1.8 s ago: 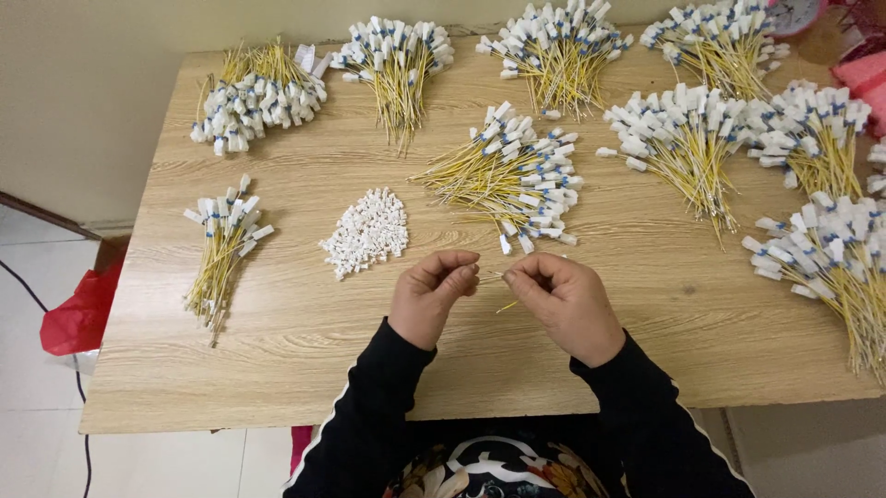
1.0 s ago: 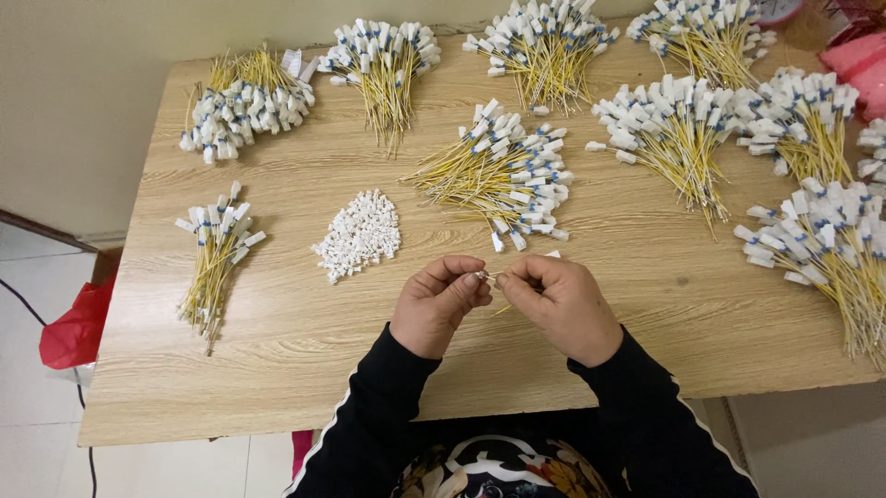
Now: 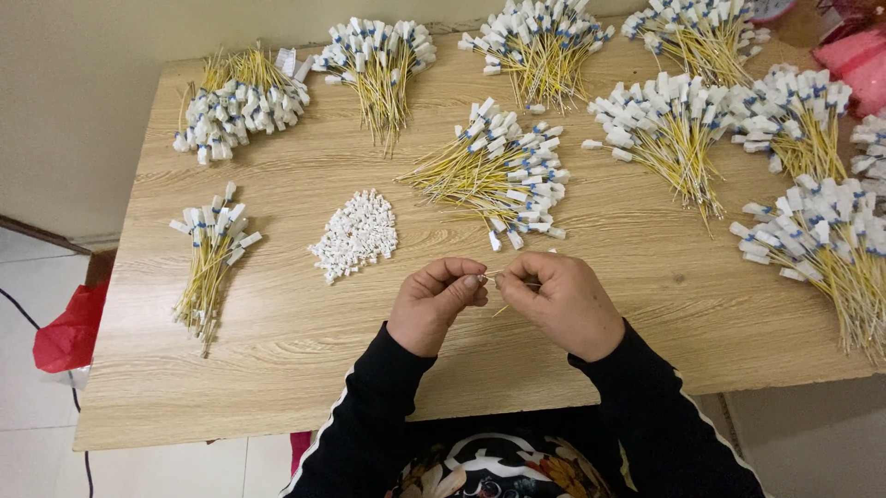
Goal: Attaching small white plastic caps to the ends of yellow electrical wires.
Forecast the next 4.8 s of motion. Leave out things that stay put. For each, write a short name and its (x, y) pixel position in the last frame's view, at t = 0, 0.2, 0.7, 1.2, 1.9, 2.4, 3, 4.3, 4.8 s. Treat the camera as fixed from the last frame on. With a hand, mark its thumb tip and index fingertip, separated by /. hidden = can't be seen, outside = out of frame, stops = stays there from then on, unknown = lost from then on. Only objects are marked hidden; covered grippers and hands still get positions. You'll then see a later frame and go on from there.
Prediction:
yellow wire with white connector: (519, 281) (520, 281) (519, 282) (507, 267) (518, 274) (519, 273) (515, 275) (469, 282) (469, 282)
yellow wire with white connector: hidden hidden hidden hidden hidden hidden hidden (509, 199) (510, 232)
left hand: (473, 279)/(480, 269) (473, 279)/(480, 269) (476, 279)/(480, 271) (466, 271)/(473, 260) (471, 274)/(478, 263) (477, 276)/(482, 266) (482, 281)/(485, 271) (496, 222)/(489, 197) (483, 245)/(489, 242)
right hand: (502, 283)/(507, 294) (500, 283)/(505, 295) (497, 283)/(504, 293) (508, 259)/(492, 257) (497, 271)/(502, 274) (498, 268)/(506, 276) (494, 275)/(497, 284) (535, 207)/(535, 198) (556, 223)/(550, 210)

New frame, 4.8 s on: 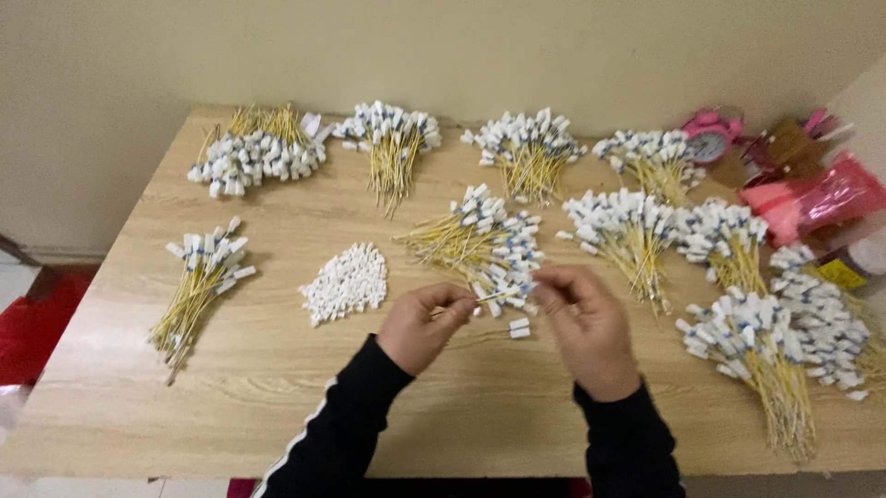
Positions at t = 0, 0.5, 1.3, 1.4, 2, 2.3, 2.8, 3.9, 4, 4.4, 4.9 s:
yellow wire with white connector: (498, 293) (479, 322) (482, 329) (483, 328) (487, 330) (488, 330) (486, 330) (493, 338) stops
small white plastic cap: hidden hidden hidden hidden hidden (384, 301) (405, 296) (453, 323) (453, 323) (458, 326) (456, 318)
left hand: (472, 302)/(477, 301) (458, 331)/(457, 328) (383, 305)/(367, 301) (379, 304)/(369, 298) (382, 308)/(381, 293) (386, 306)/(384, 295) (406, 300)/(400, 296) (442, 315)/(456, 317) stops
right hand: (539, 289)/(535, 277) (466, 327)/(460, 321) (464, 327)/(465, 325) (464, 325)/(464, 324) (468, 327)/(468, 329) (468, 325)/(468, 325) (467, 326)/(466, 324) (473, 323)/(477, 325) (473, 323)/(478, 327) (473, 323)/(477, 330) (470, 324)/(464, 316)

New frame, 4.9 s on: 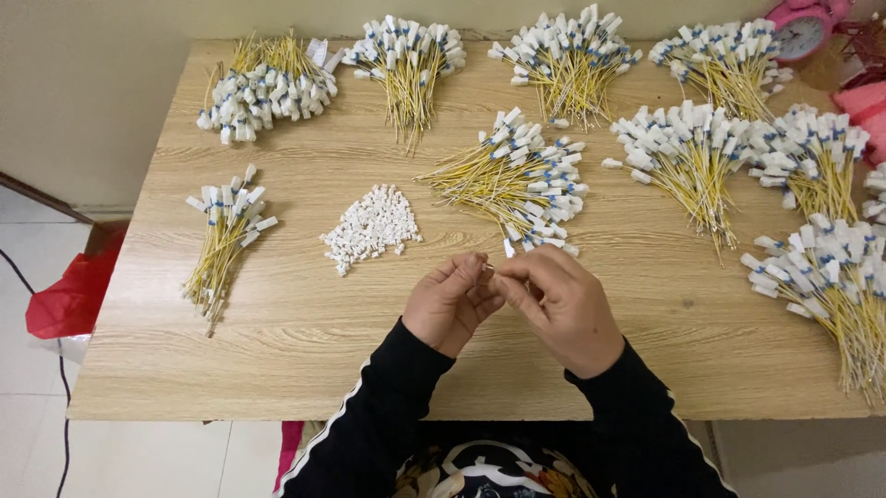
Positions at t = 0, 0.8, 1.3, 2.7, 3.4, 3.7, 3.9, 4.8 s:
yellow wire with white connector: (530, 284) (531, 279) (533, 281) hidden (506, 279) stops
yellow wire with white connector: hidden hidden hidden (526, 257) (525, 272) (513, 282) (514, 288) (540, 284)
small white plastic cap: (485, 266) (484, 271) (491, 273) hidden hidden hidden hidden (458, 283)
left hand: (475, 260)/(485, 262) (475, 262)/(480, 255) (481, 265)/(482, 258) (537, 262)/(541, 247) (480, 276)/(481, 277) (492, 288)/(492, 293) (488, 293)/(484, 296) (423, 238)/(420, 232)
right hand: (500, 275)/(493, 267) (505, 274)/(508, 276) (505, 270)/(510, 280) (556, 269)/(555, 253) (567, 271)/(575, 250) (509, 292)/(499, 289) (506, 292)/(504, 289) (511, 281)/(511, 278)

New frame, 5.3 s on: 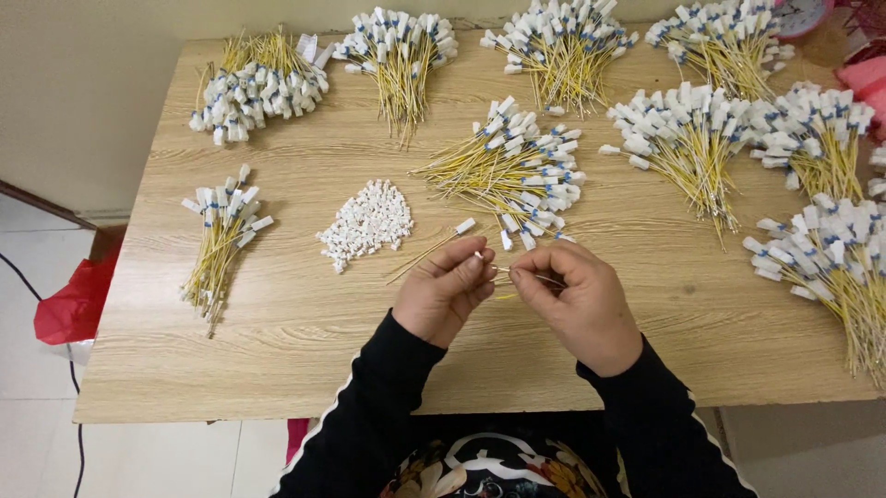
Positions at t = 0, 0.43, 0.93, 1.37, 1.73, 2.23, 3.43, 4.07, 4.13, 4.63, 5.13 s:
yellow wire with white connector: (433, 248) (433, 248) (433, 248) (433, 248) (433, 248) (433, 248) (438, 243) (486, 258) (490, 259) (512, 252) (503, 276)
small white plastic cap: (479, 255) (488, 263) (489, 267) (491, 270) (488, 263) (488, 266) (494, 275) hidden hidden hidden hidden
left hand: (479, 262)/(482, 241) (479, 266)/(489, 253) (479, 269)/(488, 257) (485, 270)/(492, 260) (479, 267)/(488, 256) (477, 267)/(486, 258) (452, 248)/(437, 236) (480, 259)/(485, 257) (484, 260)/(492, 253) (463, 267)/(465, 266) (484, 281)/(480, 282)
right hand: (514, 274)/(515, 268) (512, 271)/(513, 269) (512, 269)/(512, 275) (510, 269)/(513, 277) (503, 275)/(497, 269) (509, 271)/(514, 274) (506, 284)/(514, 280) (508, 257)/(502, 245) (509, 259)/(504, 246) (579, 234)/(575, 226) (492, 275)/(484, 274)

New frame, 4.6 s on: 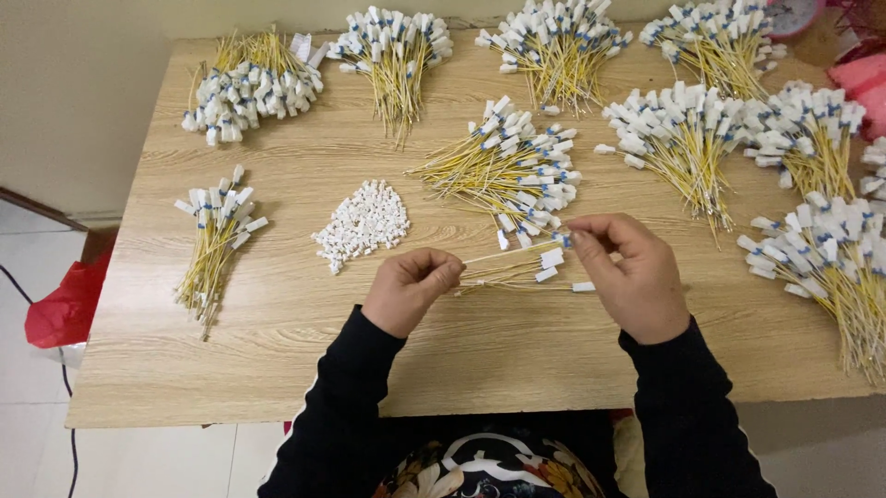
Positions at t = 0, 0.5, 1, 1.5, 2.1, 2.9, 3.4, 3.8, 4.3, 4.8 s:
yellow wire with white connector: (509, 252) (502, 276) (525, 268) (530, 268) (530, 271) (531, 264) (525, 272) (523, 283) (520, 292) (537, 279)
small white plastic cap: hidden hidden hidden hidden hidden hidden (465, 246) (465, 259) (466, 266) (480, 254)
left hand: (461, 267)/(463, 266) (482, 281)/(478, 282) (415, 228)/(413, 216) (408, 227)/(403, 225) (407, 232)/(401, 230) (404, 244)/(400, 237) (461, 249)/(464, 229) (458, 265)/(466, 246) (458, 270)/(466, 253) (473, 259)/(479, 245)
right hand: (577, 234)/(572, 225) (490, 275)/(482, 274) (503, 269)/(501, 264) (503, 264)/(501, 261) (500, 267)/(497, 261) (505, 263)/(501, 260) (493, 266)/(494, 260) (491, 281)/(492, 275) (489, 281)/(491, 288) (501, 283)/(492, 271)

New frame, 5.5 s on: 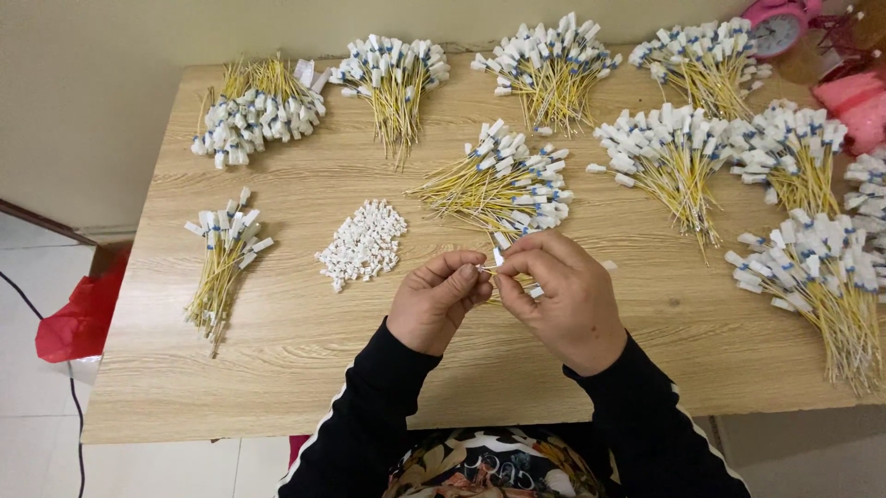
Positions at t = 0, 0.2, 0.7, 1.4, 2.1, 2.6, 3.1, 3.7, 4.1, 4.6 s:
yellow wire with white connector: (530, 278) (525, 278) (513, 292) (513, 292) (513, 292) hidden hidden hidden hidden hidden
yellow wire with white connector: hidden hidden hidden (500, 224) (511, 260) (497, 288) (519, 285) (518, 279) (524, 281) (525, 283)
small white plastic cap: hidden hidden hidden hidden hidden hidden hidden (446, 248) (479, 266) (480, 268)
left hand: (473, 270)/(480, 259) (473, 270)/(478, 258) (458, 291)/(461, 284) (478, 252)/(475, 229) (457, 265)/(460, 273) (471, 292)/(468, 296) (399, 263)/(393, 259) (437, 249)/(446, 238) (468, 259)/(481, 258) (469, 259)/(483, 261)
right hand: (500, 269)/(505, 274) (498, 267)/(500, 273) (501, 291)/(497, 284) (530, 244)/(526, 228) (562, 256)/(562, 241) (489, 292)/(486, 293) (495, 284)/(493, 284) (494, 279)/(493, 275) (501, 278)/(502, 270) (502, 273)/(500, 273)

